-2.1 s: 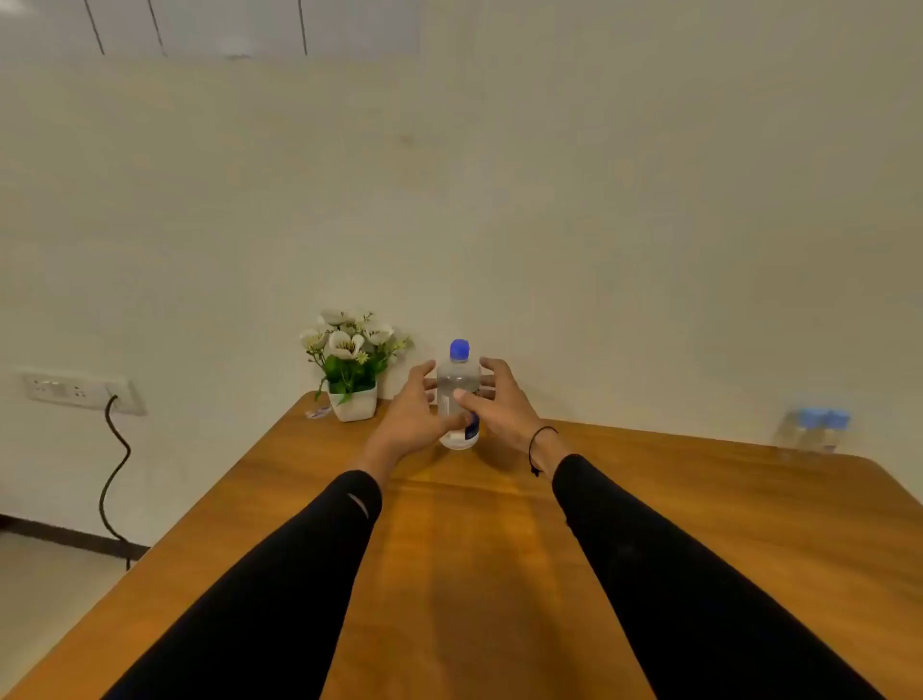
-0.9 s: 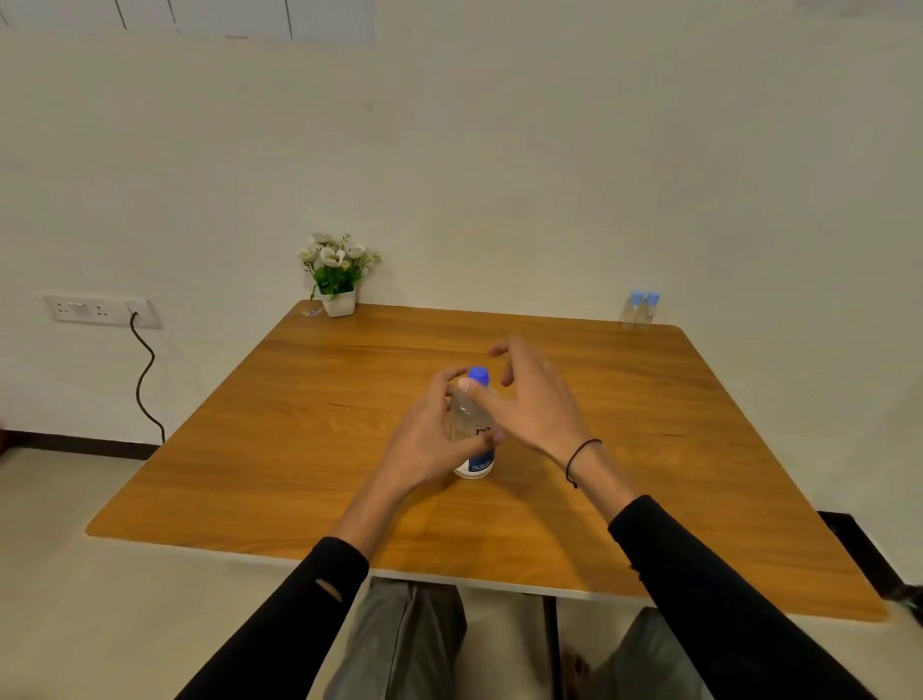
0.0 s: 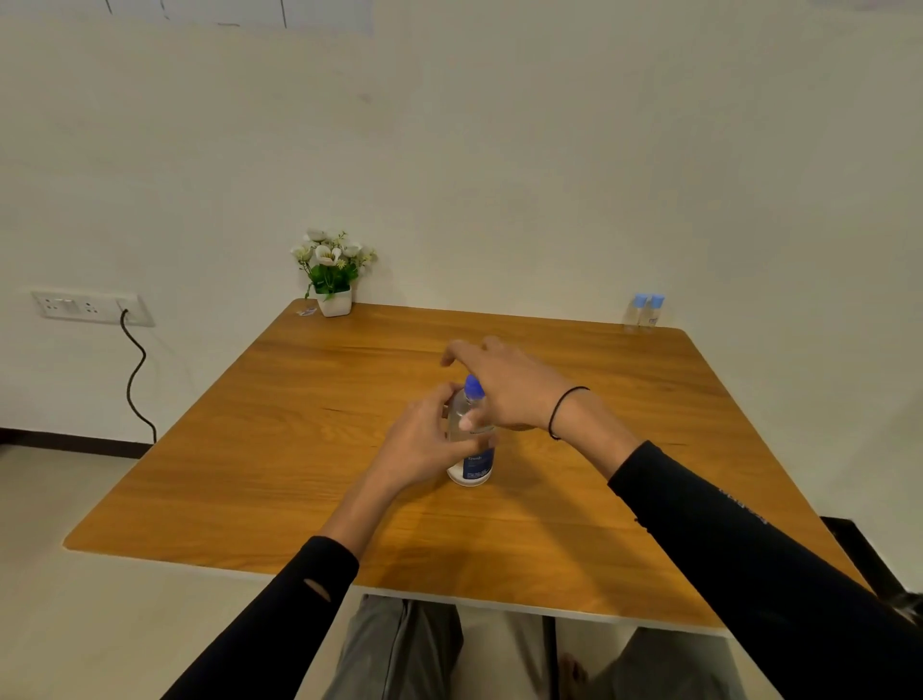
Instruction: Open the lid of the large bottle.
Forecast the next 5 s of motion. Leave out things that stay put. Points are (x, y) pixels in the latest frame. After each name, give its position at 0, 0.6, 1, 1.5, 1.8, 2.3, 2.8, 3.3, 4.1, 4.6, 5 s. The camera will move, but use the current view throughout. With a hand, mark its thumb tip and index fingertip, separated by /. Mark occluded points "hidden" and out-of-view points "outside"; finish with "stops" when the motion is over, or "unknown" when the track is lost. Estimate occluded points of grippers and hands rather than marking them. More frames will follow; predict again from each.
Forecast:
right hand: (457, 418)/(448, 368) (456, 388)/(469, 379) (463, 380)/(467, 372) (453, 396)/(457, 369) (464, 383)/(463, 373) (436, 391)/(465, 357) (461, 384)/(467, 375) (448, 398)/(454, 359) (441, 392)/(451, 347) (452, 380)/(466, 366) (459, 378)/(464, 373)

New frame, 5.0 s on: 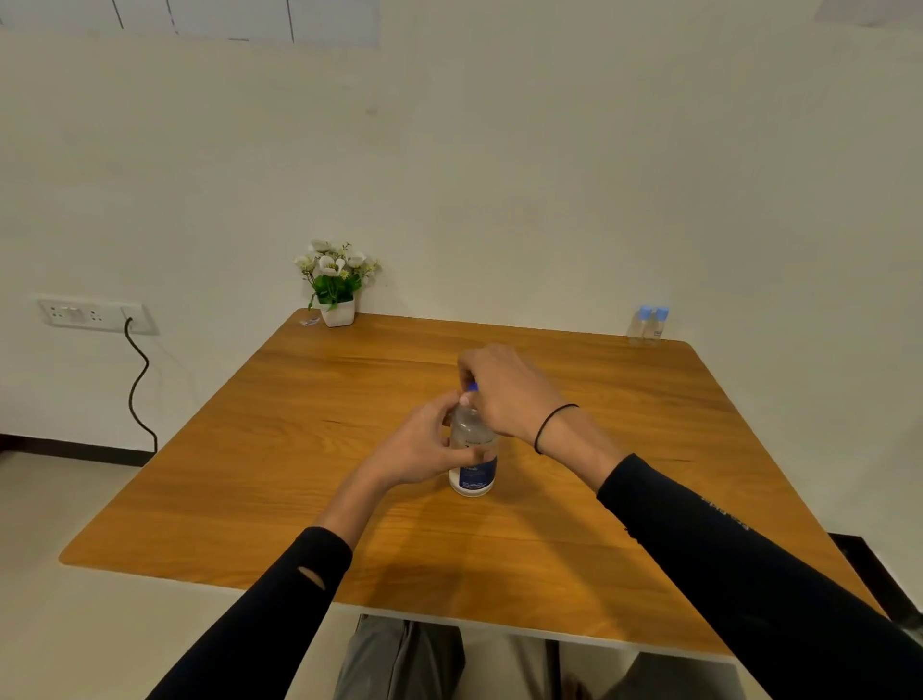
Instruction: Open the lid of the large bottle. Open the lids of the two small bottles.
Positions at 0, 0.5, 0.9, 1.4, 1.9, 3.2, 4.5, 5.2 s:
dark blue bottle cap: (473, 387) (557, 399) (580, 456) (584, 464) stops
small clear bottle: (639, 328) (639, 328) (639, 328) (639, 328) (639, 328) (627, 527) hidden (619, 532)
small clear bottle: (656, 329) (656, 329) (656, 329) (656, 329) (656, 329) (656, 329) (649, 331) (646, 481)
small light blue cap: (643, 313) (643, 313) (643, 313) (643, 313) (643, 313) (631, 504) hidden (627, 508)
small light blue cap: (660, 315) (660, 315) (660, 315) (660, 315) (660, 315) (660, 315) (652, 317) (676, 448)
left hand: (494, 455)/(489, 407) (485, 431)/(458, 376) (585, 479)/(580, 466) (632, 369)/(617, 361) (644, 337)/(614, 318) (641, 529)/(632, 511) (635, 343)/(634, 326) (659, 482)/(645, 467)
right hand: (461, 392)/(466, 388) (548, 402)/(556, 397) (583, 465)/(592, 457) (651, 391)/(668, 381) (660, 342)/(677, 325) (647, 530)/(650, 507) (643, 330)/(651, 325) (639, 440)/(671, 449)

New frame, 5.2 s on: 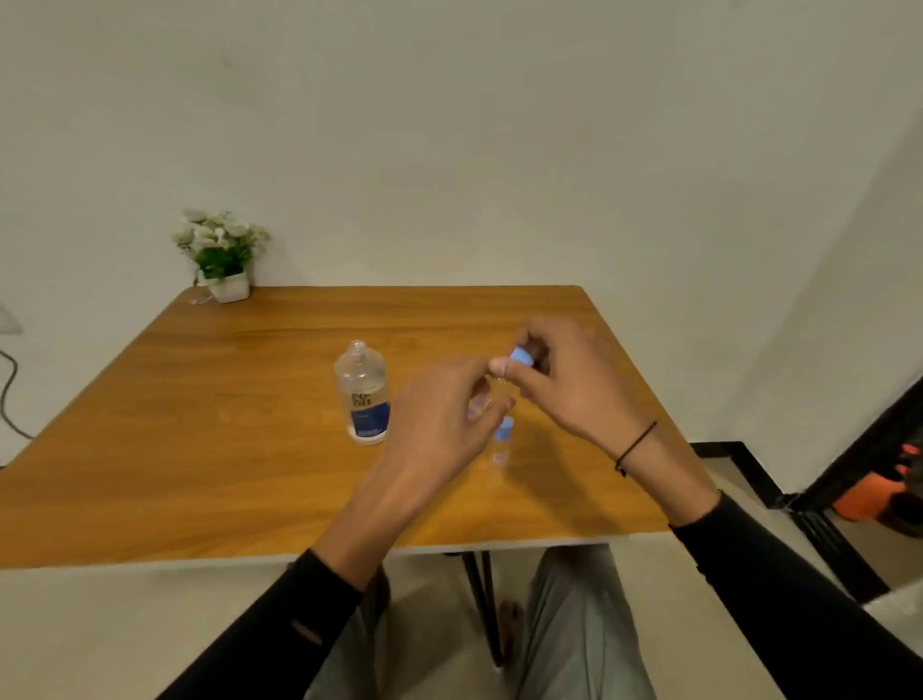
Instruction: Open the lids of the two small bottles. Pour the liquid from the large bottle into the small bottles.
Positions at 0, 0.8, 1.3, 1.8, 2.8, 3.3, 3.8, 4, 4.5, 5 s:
small clear bottle: (500, 449) (500, 449) (500, 449) (500, 449) (491, 454) (486, 447) (410, 444) (377, 449) (305, 442) (294, 414)
small clear bottle: (492, 390) (421, 453) (441, 441) (451, 415) (451, 415) (451, 415) (451, 415) (451, 415) (402, 391) (407, 374)
small light blue cap: (503, 427) (503, 427) (503, 427) (503, 427) (500, 425) (539, 406) (550, 429) (547, 428) (537, 425) (537, 425)
small light blue cap: (521, 359) (437, 434) (477, 389) (531, 410) stops
left hand: (512, 393)/(503, 383) (442, 465)/(442, 445) (453, 451)/(457, 429) (455, 448)/(436, 399) (494, 457)/(501, 443) (500, 456)/(495, 425) (423, 452)/(417, 424) (392, 457)/(385, 428) (320, 450)/(313, 424) (306, 420)/(301, 396)
right hand: (489, 356)/(519, 362) (443, 445)/(424, 426) (494, 406)/(447, 379) (527, 418)/(520, 381) (479, 438)/(483, 400) (529, 412)/(525, 412) (545, 432)/(552, 397) (496, 405)/(512, 375) (410, 400)/(429, 363) (428, 387)/(420, 346)

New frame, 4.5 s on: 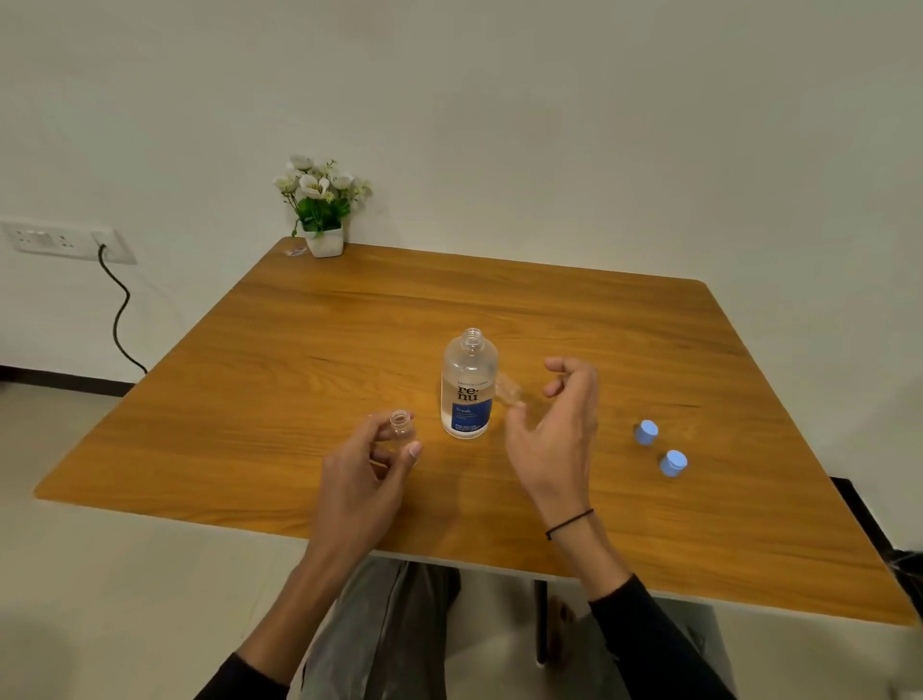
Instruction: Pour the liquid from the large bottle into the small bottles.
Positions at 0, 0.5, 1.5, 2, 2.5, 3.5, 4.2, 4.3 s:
small clear bottle: (401, 434) (391, 401) (409, 400) (404, 390) (404, 377) (419, 388) stops
small clear bottle: (508, 391) (510, 370) (513, 336) (505, 332) stops
left hand: (415, 445)/(410, 416) (402, 409)/(398, 381) (418, 407)/(414, 383) (414, 396)/(408, 373) (415, 385)/(408, 356) (426, 398)/(426, 366) stops
right hand: (519, 406)/(549, 367) (534, 389)/(533, 343) (504, 347)/(513, 310) (494, 351)/(509, 328) (442, 404)/(469, 331) (477, 414)/(466, 339) (490, 406)/(465, 337) (492, 405)/(465, 336)

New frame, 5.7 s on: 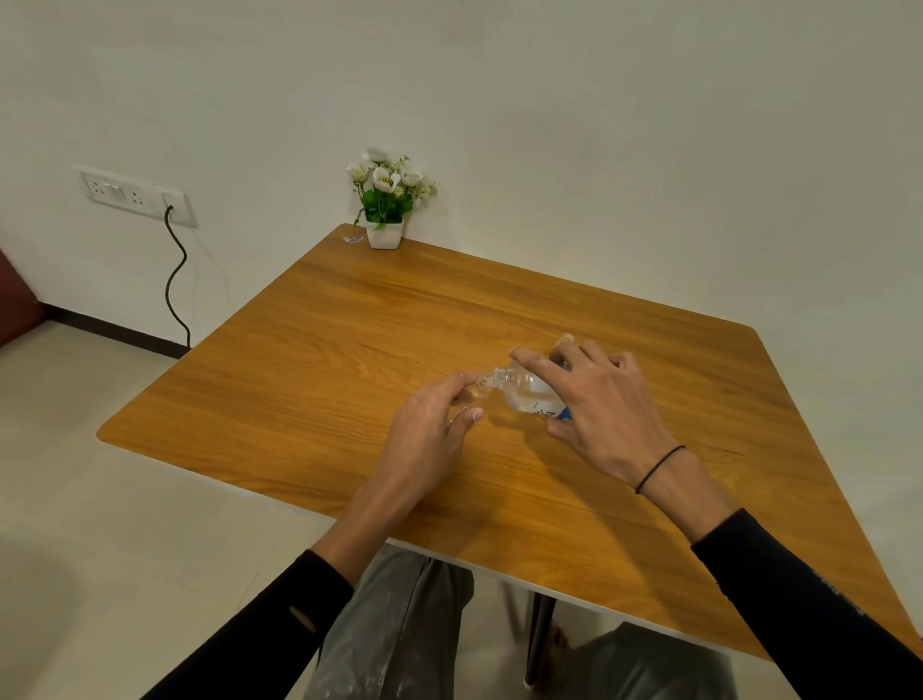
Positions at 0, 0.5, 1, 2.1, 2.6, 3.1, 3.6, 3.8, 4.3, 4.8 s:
large clear bottle with blue label: (537, 391) (536, 391) (537, 391) (536, 390) (535, 387) (531, 391) (551, 396) (560, 400) (596, 430) (660, 443)
left hand: (479, 406)/(478, 370) (482, 403)/(476, 371) (481, 405)/(476, 374) (480, 406)/(481, 375) (479, 405)/(480, 376) (480, 394)/(482, 362) (460, 407)/(460, 379) (464, 415)/(456, 374) (498, 389)/(494, 373) (578, 359)/(552, 330)
right hand: (547, 416)/(525, 348) (547, 416)/(525, 347) (547, 414)/(524, 346) (547, 410)/(522, 344) (548, 407)/(522, 343) (515, 418)/(530, 341) (514, 408)/(563, 343) (522, 412)/(577, 346) (555, 435)/(619, 382) (613, 449)/(692, 395)

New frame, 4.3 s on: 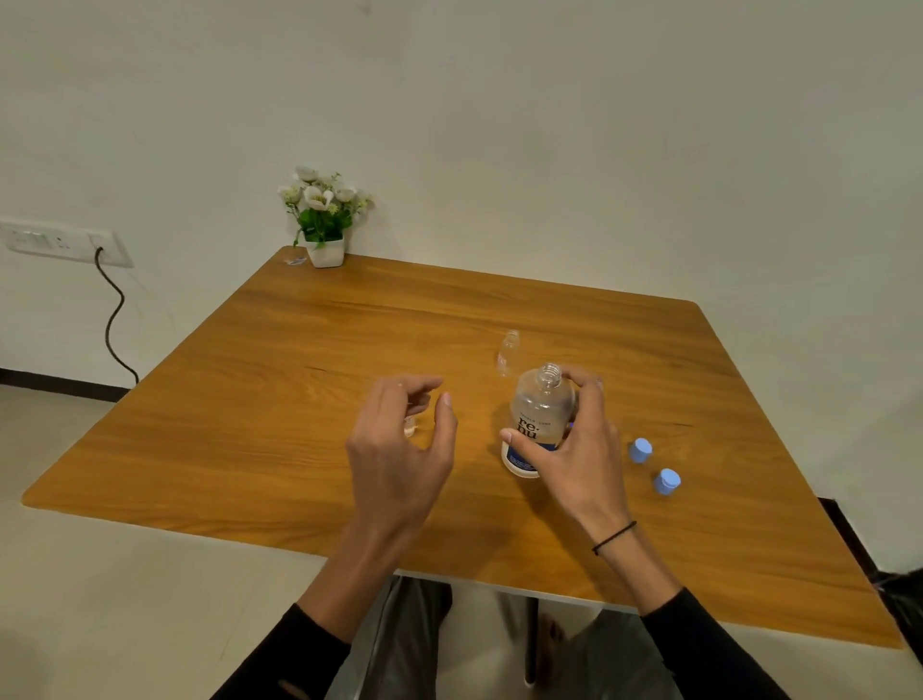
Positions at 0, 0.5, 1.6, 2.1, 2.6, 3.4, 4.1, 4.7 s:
large clear bottle with blue label: (538, 423) (598, 428) (546, 410) (539, 410) (538, 413) stops
small clear bottle: (506, 354) (509, 352) (480, 406) (470, 412) (469, 419) (467, 425) stops
left hand: (435, 396)/(428, 381) (523, 354)/(495, 329) (497, 412)/(485, 381) (484, 418)/(475, 384) (481, 425)/(471, 391) (479, 431)/(470, 396) (479, 432)/(467, 400) (478, 434)/(464, 404)
right hand: (500, 434)/(555, 373) (555, 439)/(621, 377) (530, 443)/(539, 363) (536, 439)/(528, 363) (545, 441)/(522, 368) (543, 435)/(517, 369) stops

